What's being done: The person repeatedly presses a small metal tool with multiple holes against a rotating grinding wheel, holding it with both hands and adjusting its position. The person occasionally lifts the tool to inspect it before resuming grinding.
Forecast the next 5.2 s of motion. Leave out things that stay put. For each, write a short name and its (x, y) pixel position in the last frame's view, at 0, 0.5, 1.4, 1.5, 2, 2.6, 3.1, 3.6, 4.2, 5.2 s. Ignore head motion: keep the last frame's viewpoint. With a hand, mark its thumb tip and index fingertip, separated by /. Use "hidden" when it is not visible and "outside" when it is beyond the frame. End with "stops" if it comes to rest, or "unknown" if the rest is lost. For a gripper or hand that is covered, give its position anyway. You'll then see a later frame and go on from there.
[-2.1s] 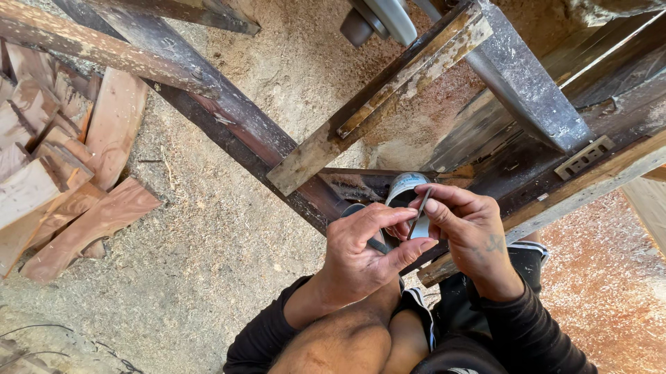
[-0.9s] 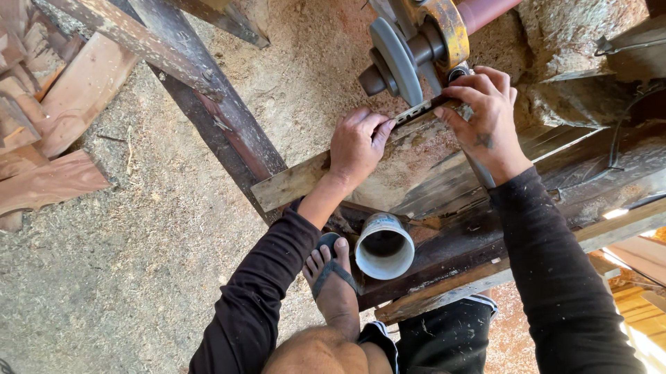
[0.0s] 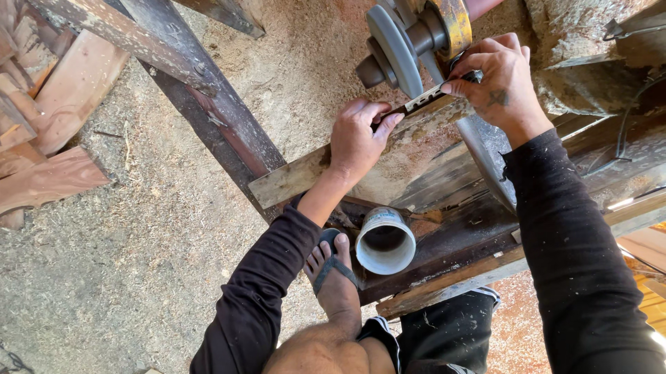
small perforated metal blade: (425, 100) (419, 101) (409, 107) (412, 106) (419, 103) (420, 101) (406, 108) (405, 111) (419, 104) (412, 106)
left hand: (402, 118)/(388, 111) (402, 114)/(395, 113) (395, 119)/(387, 119) (397, 118)/(388, 117) (392, 119)/(381, 116) (405, 113)/(394, 112) (390, 118)/(380, 119) (389, 121)/(380, 123) (390, 121)/(380, 117) (396, 116)/(388, 116)
right hand: (443, 93)/(457, 79) (430, 99)/(446, 86) (421, 106)/(435, 88) (423, 105)/(437, 89) (439, 98)/(451, 83) (431, 100)/(446, 85) (419, 109)/(440, 83) (416, 113)/(430, 87) (436, 100)/(450, 85) (422, 106)/(439, 88)

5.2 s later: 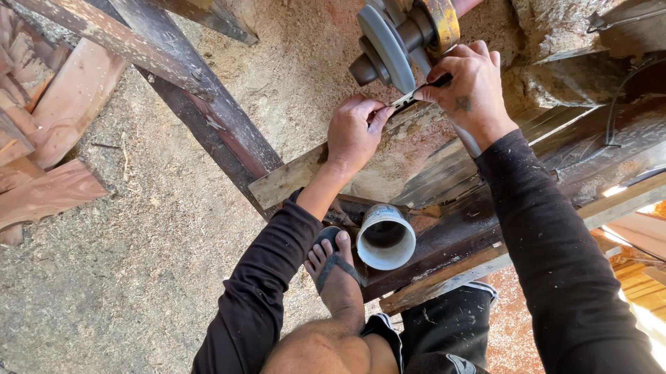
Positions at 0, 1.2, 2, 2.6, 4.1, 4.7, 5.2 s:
left hand: (392, 111)/(383, 111) (390, 114)/(378, 108) (398, 111)/(390, 109) (384, 117)/(376, 118) (397, 109)/(388, 111) (384, 115)/(373, 119) (396, 112)/(384, 113)
right hand: (416, 100)/(433, 82) (429, 94)/(441, 80) (423, 99)/(435, 86) (409, 108)/(431, 79) (424, 99)/(438, 83) (410, 107)/(430, 81) (420, 101)/(433, 84)

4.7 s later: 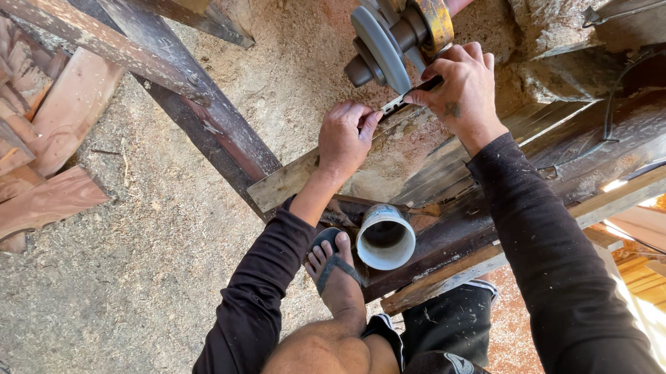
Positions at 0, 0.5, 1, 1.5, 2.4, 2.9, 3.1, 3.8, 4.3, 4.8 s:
small perforated metal blade: (396, 104) (406, 99) (413, 95) (410, 96) (401, 102) (412, 95) (413, 95) (409, 97) (403, 101) (410, 96)
left hand: (381, 114)/(370, 119) (393, 111)/(381, 112) (394, 114)/(379, 108) (396, 107)/(387, 109) (386, 114)/(377, 119) (398, 109)/(386, 103) (395, 113)/(381, 107) (395, 109)/(385, 110) (387, 115)/(376, 118) (399, 109)/(386, 105)
right hand: (406, 105)/(426, 79) (417, 99)/(429, 82) (432, 89)/(444, 75) (424, 95)/(434, 80) (414, 103)/(424, 83) (427, 94)/(437, 77) (430, 91)/(442, 74) (423, 98)/(431, 79) stops

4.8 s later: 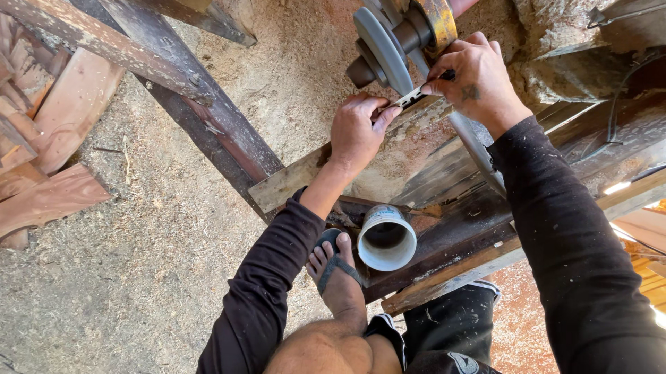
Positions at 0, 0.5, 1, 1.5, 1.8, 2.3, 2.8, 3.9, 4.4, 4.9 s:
small perforated metal blade: (411, 98) (416, 93) (413, 96) (400, 105) (404, 145) (414, 245) (413, 256) (416, 254) (411, 245) (408, 247)
left hand: (399, 110)/(386, 106) (396, 112)/(382, 107) (399, 108)/(389, 108) (385, 115)/(375, 119) (379, 160)/(373, 159) (389, 261)/(384, 244) (391, 274)/(391, 257) (399, 265)/(395, 250) (405, 247)/(397, 243) (404, 249)/(392, 245)
right hand: (424, 95)/(433, 80) (434, 88)/(446, 73) (427, 89)/(438, 71) (437, 171)/(444, 160) (441, 194)/(460, 165) (439, 249)/(448, 236) (440, 258)/(448, 248) (432, 259)/(437, 246) (430, 242)/(431, 240) (414, 246)/(420, 245)

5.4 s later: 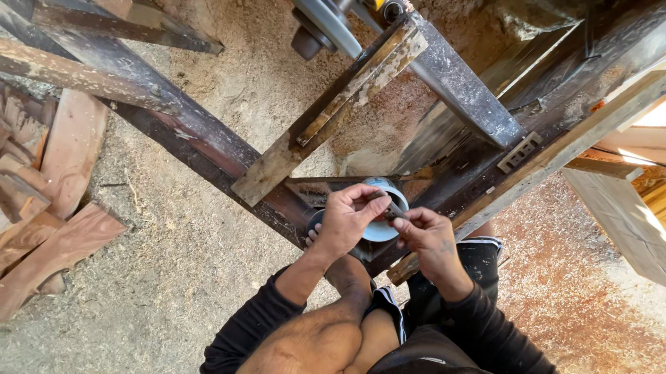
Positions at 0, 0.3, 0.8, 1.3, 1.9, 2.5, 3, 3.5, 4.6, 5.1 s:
small perforated metal blade: (390, 209) (393, 191) (396, 163) (400, 137) (387, 95) (352, 54) (365, 42) (369, 39) (362, 45) (358, 50)
left hand: (387, 201)/(388, 194) (393, 217)/(394, 211) (398, 205)/(397, 205) (384, 144)/(381, 137) (362, 114)/(362, 107) (335, 72)/(331, 72) (353, 58)/(347, 60) (350, 63)/(338, 62) (352, 63)/(342, 69) (348, 66)/(340, 72)
right hand: (399, 221)/(398, 217) (427, 220)/(428, 210) (432, 186)/(435, 174) (413, 148)/(413, 136) (417, 81)/(421, 75) (396, 46)/(395, 20) (379, 38)/(384, 9) (382, 27)/(392, 8) (370, 46)/(380, 15) (363, 52)/(373, 20)

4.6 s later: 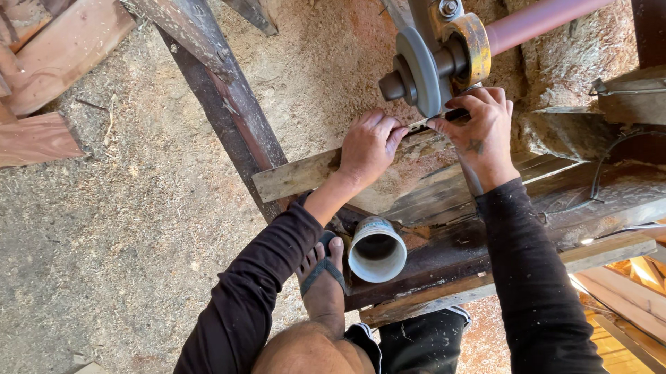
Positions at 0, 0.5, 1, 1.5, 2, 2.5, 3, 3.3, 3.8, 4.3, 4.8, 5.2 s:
right hand: (429, 127)/(449, 107) (422, 129)/(440, 107) (440, 119)/(456, 107) (445, 117)/(462, 105) (427, 129)/(447, 108) (423, 129)/(439, 111) (441, 122)/(455, 108) (446, 118)/(462, 105) (436, 124)/(456, 109) (423, 130)/(449, 112) (428, 128)/(449, 111) (445, 121)/(461, 108)

